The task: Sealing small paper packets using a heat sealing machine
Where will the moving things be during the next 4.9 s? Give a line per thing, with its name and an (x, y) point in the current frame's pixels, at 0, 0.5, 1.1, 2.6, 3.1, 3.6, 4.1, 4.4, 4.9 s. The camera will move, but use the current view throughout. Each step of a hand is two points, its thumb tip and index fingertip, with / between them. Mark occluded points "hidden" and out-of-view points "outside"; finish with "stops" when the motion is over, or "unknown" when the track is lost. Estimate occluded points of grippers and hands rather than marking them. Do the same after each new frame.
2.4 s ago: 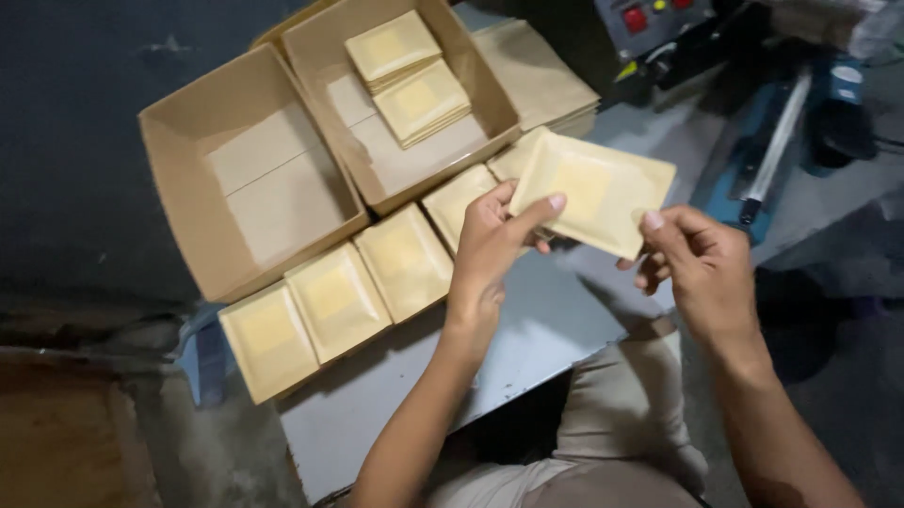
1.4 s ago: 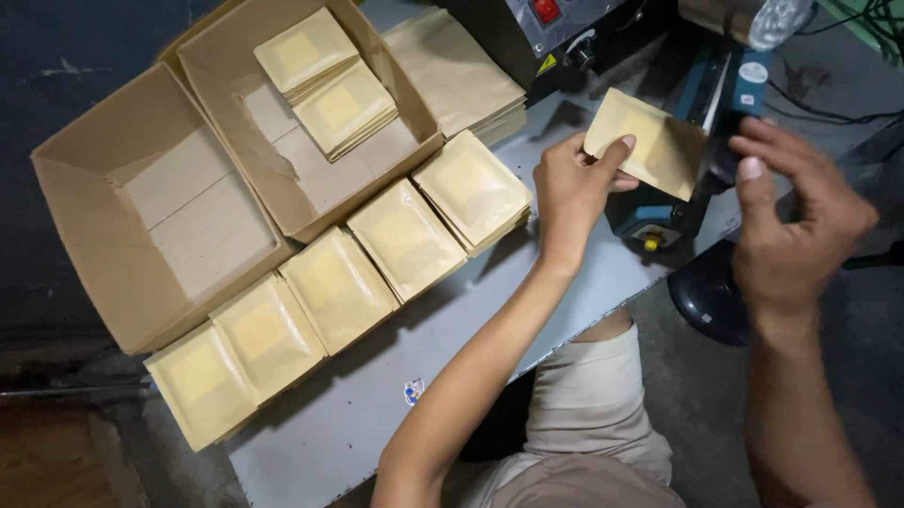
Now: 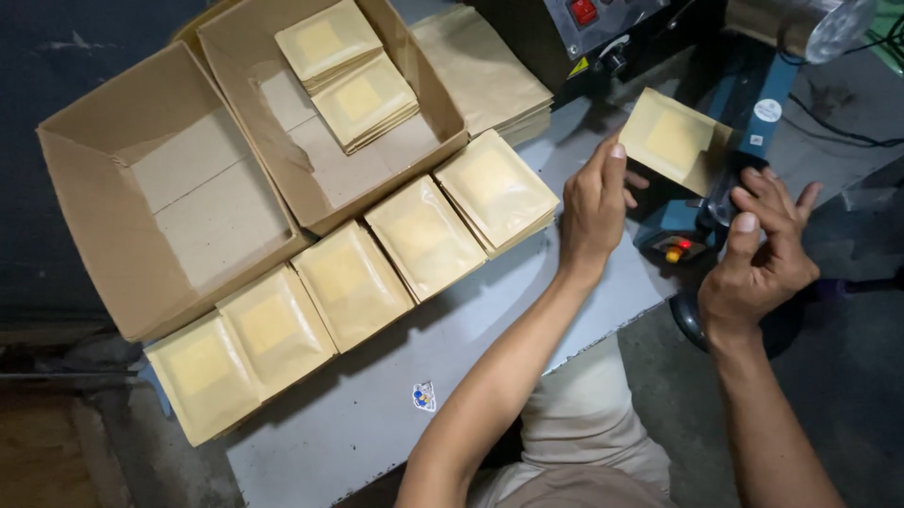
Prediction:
blue heat sealer lever with black handle: (759, 137) (752, 139) (759, 145) (808, 168) (820, 150) (802, 142) (781, 156) (776, 158) (771, 161)
left hand: (616, 148)/(636, 128) (622, 153)/(636, 127) (630, 168)/(629, 118) (625, 172)/(663, 145) (662, 117)/(641, 124) (670, 112)/(645, 101) (665, 107)/(642, 95) (645, 110)/(639, 100) (636, 154)/(647, 127)
right hand: (750, 215)/(735, 195) (750, 216)/(735, 197) (751, 217)/(736, 195) (784, 226)/(762, 201) (816, 200)/(796, 174) (797, 198)/(786, 178) (759, 222)/(749, 205) (754, 226)/(745, 210) (753, 226)/(744, 210)

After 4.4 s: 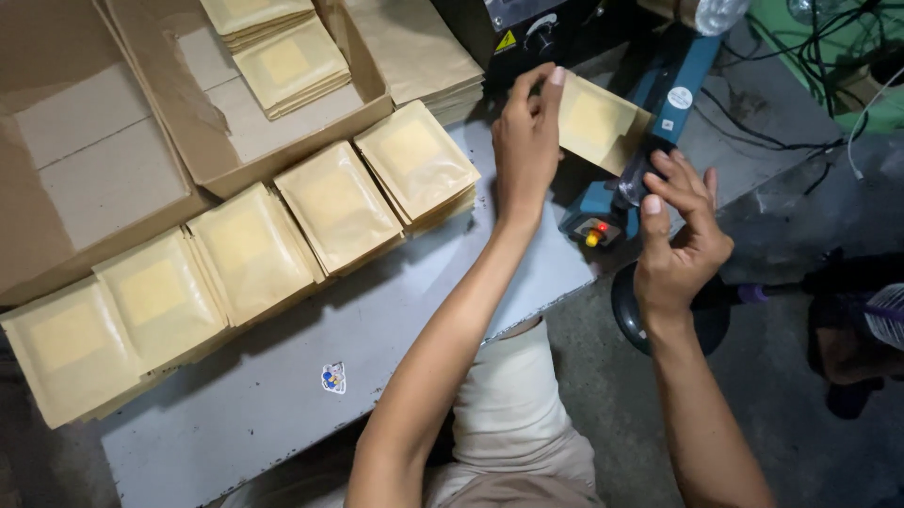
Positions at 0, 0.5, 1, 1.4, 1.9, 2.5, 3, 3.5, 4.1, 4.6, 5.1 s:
tan paper packet: (599, 123) (598, 124) (597, 126) (591, 124) (591, 124) (589, 127) (593, 131) (570, 112) (325, 216) (195, 225) (196, 194)
blue heat sealer lever with black handle: (668, 123) (665, 125) (663, 128) (661, 131) (654, 133) (658, 138) (666, 148) (689, 121) (689, 121) hidden hidden
left hand: (558, 78)/(558, 73) (548, 122)/(563, 99) (545, 126)/(560, 102) (536, 126)/(532, 84) (537, 128)/(538, 84) (559, 140)/(584, 127) (580, 150)/(582, 131) (557, 165)/(554, 138) (314, 273)/(298, 248) (168, 297)/(91, 273) (124, 204)/(139, 210)
right hand: (653, 197)/(647, 183) (652, 197)/(646, 184) (655, 199)/(647, 183) (657, 203)/(647, 183) (651, 205)/(645, 186) (651, 207)/(643, 188) (660, 209)/(649, 189) (709, 177)/(695, 155) (426, 265)/(423, 227) (253, 132)/(269, 160) (257, 124)/(279, 163)

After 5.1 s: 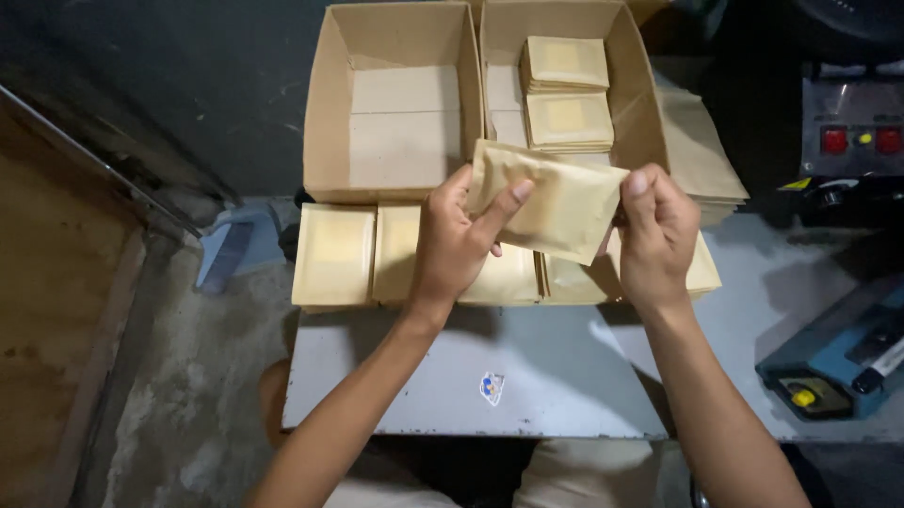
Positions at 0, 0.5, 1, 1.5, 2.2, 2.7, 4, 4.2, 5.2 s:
tan paper packet: (547, 202) (530, 218) (522, 272) (501, 257) (518, 289) (523, 304) (515, 253) (507, 251) (524, 276)
left hand: (523, 190)/(509, 195) (499, 216)/(489, 198) (527, 224)/(532, 235) (507, 207)/(503, 208) (537, 247)/(528, 198) (547, 271)/(543, 208) (501, 217)/(498, 213) (501, 211)/(495, 210) (530, 249)/(529, 216)
right hand: (637, 176)/(618, 208) (593, 209)/(588, 220) (552, 233)/(563, 251) (566, 241)/(537, 259) (556, 242)/(554, 270) (554, 249)/(571, 290) (565, 222)/(544, 238) (562, 228)/(538, 242) (550, 244)/(541, 247)

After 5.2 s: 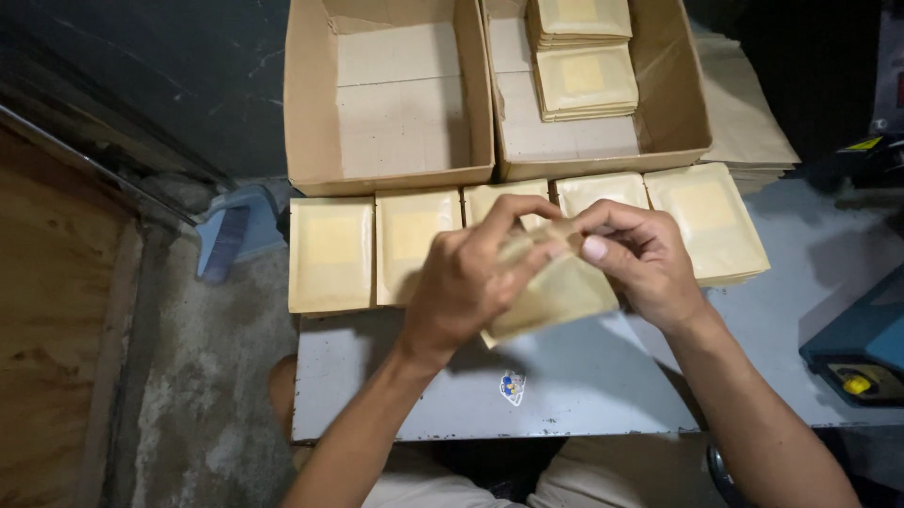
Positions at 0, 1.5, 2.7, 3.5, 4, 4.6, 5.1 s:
tan paper packet: (548, 282) (546, 187) (541, 264) (584, 201) (619, 185) (581, 201) (556, 186)
left hand: (556, 255)/(554, 216) (551, 232)/(527, 248) (494, 202)/(488, 262) (564, 278)/(542, 283) (530, 223)/(533, 262) (547, 242)/(527, 242) (535, 225)/(512, 243)
right hand: (578, 243)/(565, 244) (593, 201)/(584, 244) (555, 267)/(573, 280) (590, 227)/(606, 223) (616, 229)/(616, 217) (593, 224)/(608, 223) (557, 262)/(571, 238)

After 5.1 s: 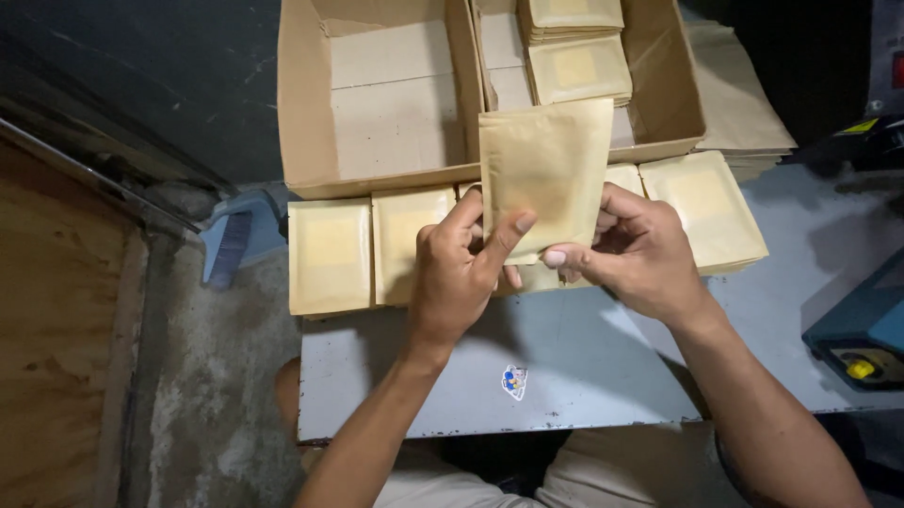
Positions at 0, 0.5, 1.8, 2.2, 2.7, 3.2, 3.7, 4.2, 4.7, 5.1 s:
tan paper packet: (544, 181) (548, 170) (559, 219) (552, 230) (579, 225) (553, 183) (524, 191) (346, 235) (301, 276) (307, 271)
left hand: (524, 221)/(502, 239) (538, 228)/(510, 219) (510, 223)/(500, 215) (484, 214)/(489, 203) (545, 240)/(494, 269) (509, 217)/(487, 230) (464, 226)/(450, 218) (287, 251)/(287, 241) (252, 291)/(256, 287) (259, 279)/(257, 274)
right hand: (548, 257)/(562, 232) (585, 213)/(557, 210) (563, 238)/(567, 233) (564, 247)/(574, 234) (569, 235)/(578, 224) (577, 232)/(576, 210) (549, 239)/(557, 224) (399, 275)/(378, 263) (341, 301)/(325, 291) (323, 341)/(312, 297)

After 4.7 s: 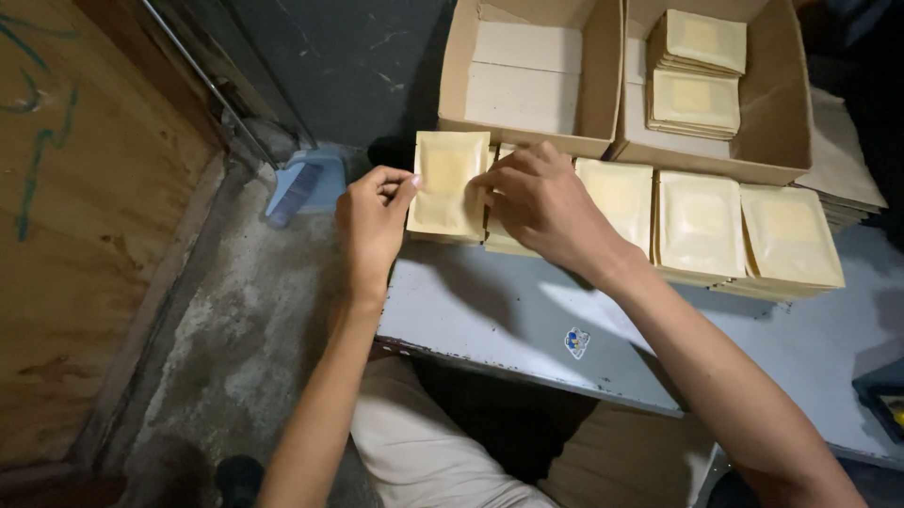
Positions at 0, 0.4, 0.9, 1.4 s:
left hand: (415, 179)/(414, 181) (418, 175)/(415, 172) (407, 158)/(402, 157) (426, 158)/(422, 155)
right hand: (495, 203)/(484, 191) (462, 235)/(466, 197) (456, 230)/(453, 200) (479, 234)/(481, 198)

